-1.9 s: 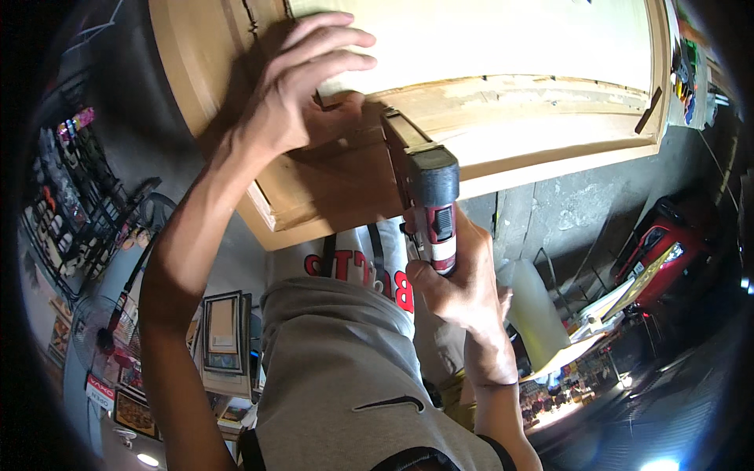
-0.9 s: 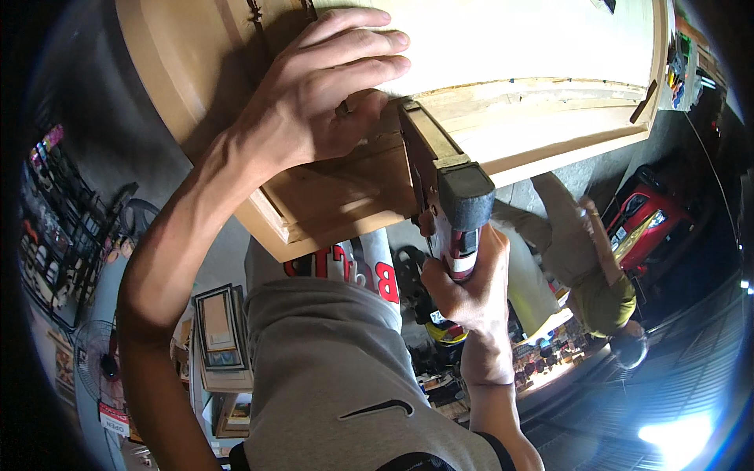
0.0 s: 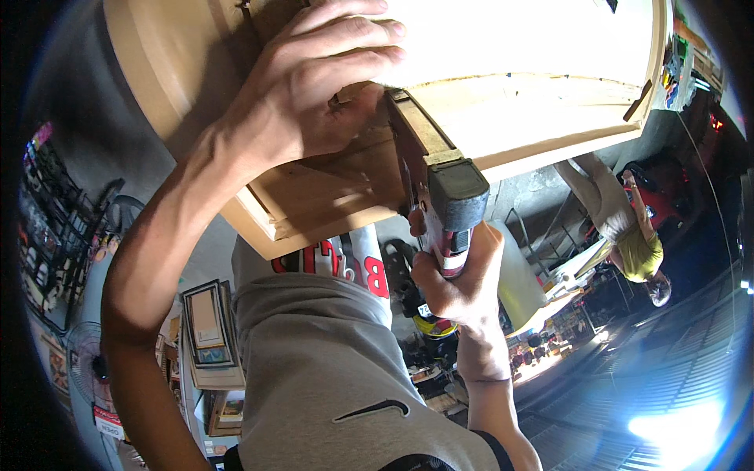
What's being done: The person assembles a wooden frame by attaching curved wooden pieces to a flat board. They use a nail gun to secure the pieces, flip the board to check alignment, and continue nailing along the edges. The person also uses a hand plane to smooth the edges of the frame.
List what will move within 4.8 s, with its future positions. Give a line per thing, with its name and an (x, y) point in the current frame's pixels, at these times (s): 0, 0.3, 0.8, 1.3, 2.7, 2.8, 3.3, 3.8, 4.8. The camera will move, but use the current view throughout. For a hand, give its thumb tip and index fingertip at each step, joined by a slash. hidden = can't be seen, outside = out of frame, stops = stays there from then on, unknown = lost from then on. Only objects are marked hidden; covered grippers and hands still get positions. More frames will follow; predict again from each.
dark red nail gun: (443, 186) (431, 178) (431, 298) (555, 235) hidden hidden hidden hidden hidden
metal staple gun with yellow grip: (611, 5) (611, 5) (611, 5) (611, 5) hidden hidden (571, 214) (514, 116) (511, 118)
right hand: (415, 259)/(429, 197) (411, 260)/(426, 213) (412, 353)/(425, 315) (536, 289)/(568, 254) unknown

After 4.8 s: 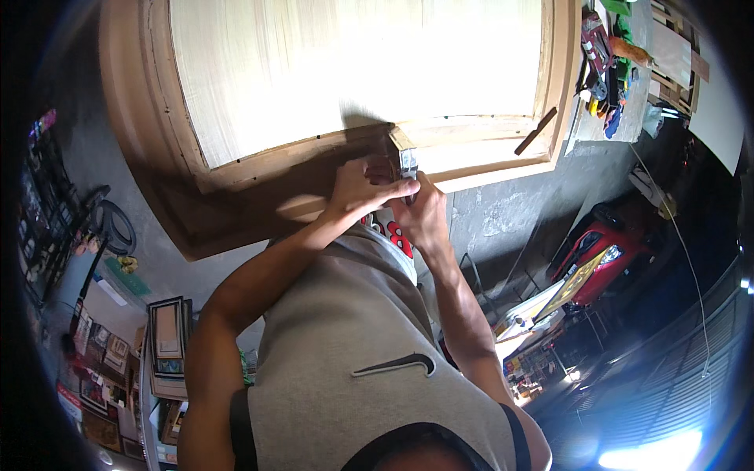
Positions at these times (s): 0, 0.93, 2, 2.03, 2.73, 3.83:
metal staple gun with yellow grip: (403, 159) (522, 244) (566, 345) (564, 344) (502, 231) (397, 155)
left hand: (416, 189)/(401, 169) (436, 218)/(427, 211) (488, 356)/(499, 318) (490, 354)/(501, 312) (450, 220)/(436, 181) (416, 180)/(401, 170)
right hand: (392, 192)/(402, 183) (519, 251)/(508, 224) (551, 330)/(556, 313) (549, 330)/(553, 313) (491, 228)/(488, 208) (382, 186)/(389, 173)

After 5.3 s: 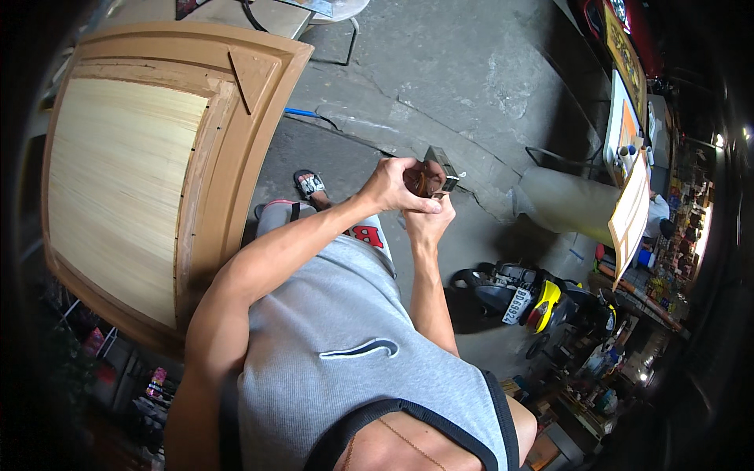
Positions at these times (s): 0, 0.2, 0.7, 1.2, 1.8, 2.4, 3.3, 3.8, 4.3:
metal staple gun with yellow grip: (438, 174) (439, 170) (282, 190) (205, 243) (210, 238) (219, 251) (284, 39) (209, 37) (152, 154)
left hand: (433, 206)/(425, 178) (437, 204)/(420, 167) (308, 217)/(292, 194) (218, 250)/(217, 239) (218, 251)/(219, 244) (224, 269)/(225, 243) (221, 234)/(193, 230) (221, 208)/(196, 218) (194, 246)/(180, 255)
right hand: (415, 190)/(425, 177) (417, 197)/(424, 179) (297, 237)/(296, 212) (218, 267)/(215, 249) (225, 260)/(226, 247) (239, 279)/(231, 263) (280, 63)/(305, 43) (216, 53)/(226, 26) (171, 170)/(150, 148)

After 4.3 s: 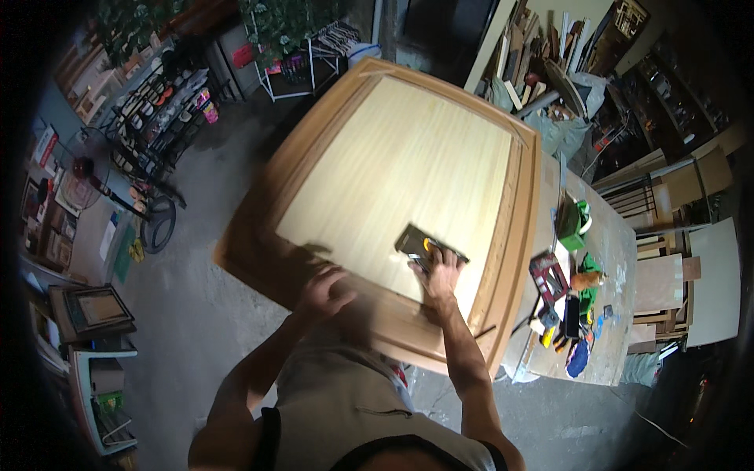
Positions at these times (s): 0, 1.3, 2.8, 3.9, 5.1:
wooden frame with plywood backing: (401, 183) (401, 183) (417, 185) (291, 241) (309, 302)
metal staple gun with yellow grip: (426, 247) (352, 227) stops
left hand: (352, 294)/(344, 273) (256, 168)/(260, 163) (449, 91)/(435, 85) (215, 147)/(212, 147) (204, 347)/(206, 349)
right hand: (410, 266)/(432, 246) (63, 305)/(53, 289) (342, 351)/(321, 354) (409, 377)/(408, 393) (435, 228)/(465, 221)

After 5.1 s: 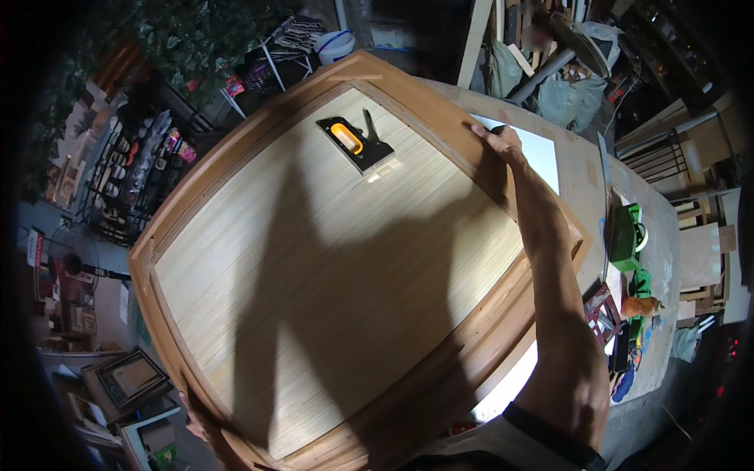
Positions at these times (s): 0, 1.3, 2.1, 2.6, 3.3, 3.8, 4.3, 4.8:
wooden frame with plywood backing: (336, 259) (334, 345) (376, 295) (405, 275) (380, 265) (388, 268) (421, 343) (421, 343)
dark red nail gun: (601, 316) (601, 316) (601, 316) (601, 316) (582, 323) (612, 315) outside outside
left hand: (183, 397)/(188, 400) outside/(283, 467) (194, 261)/(186, 266) (191, 248)/(185, 264) (157, 323)/(164, 326) (209, 396)/(215, 394) (380, 456)/(373, 440) (477, 420)/(495, 413)
right hand: (473, 129)/(496, 124) (500, 433)/(494, 429) (527, 414)/(522, 420) (553, 387)/(537, 409) (560, 346)/(577, 323) (596, 328)/(606, 305) outside outside

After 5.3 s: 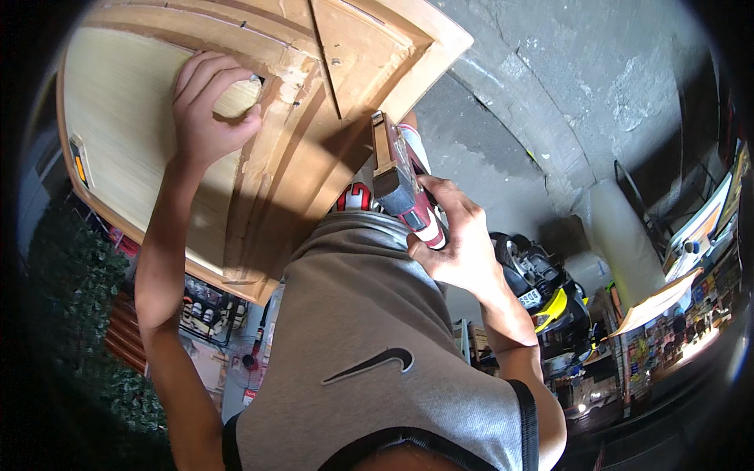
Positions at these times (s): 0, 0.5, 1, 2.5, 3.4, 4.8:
dark red nail gun: (403, 183) (414, 182) (408, 177) (260, 281) (239, 324) (346, 42)
left hand: (243, 99)/(247, 71) (251, 95)/(246, 69) (251, 99)/(244, 79) (248, 274)/(234, 280) (239, 273)/(229, 278) (244, 263)/(241, 265)
right hand: (420, 239)/(420, 182) (428, 242)/(432, 183) (434, 238)/(429, 180) (335, 267)/(314, 220) (277, 350)/(252, 316) (436, 68)/outside

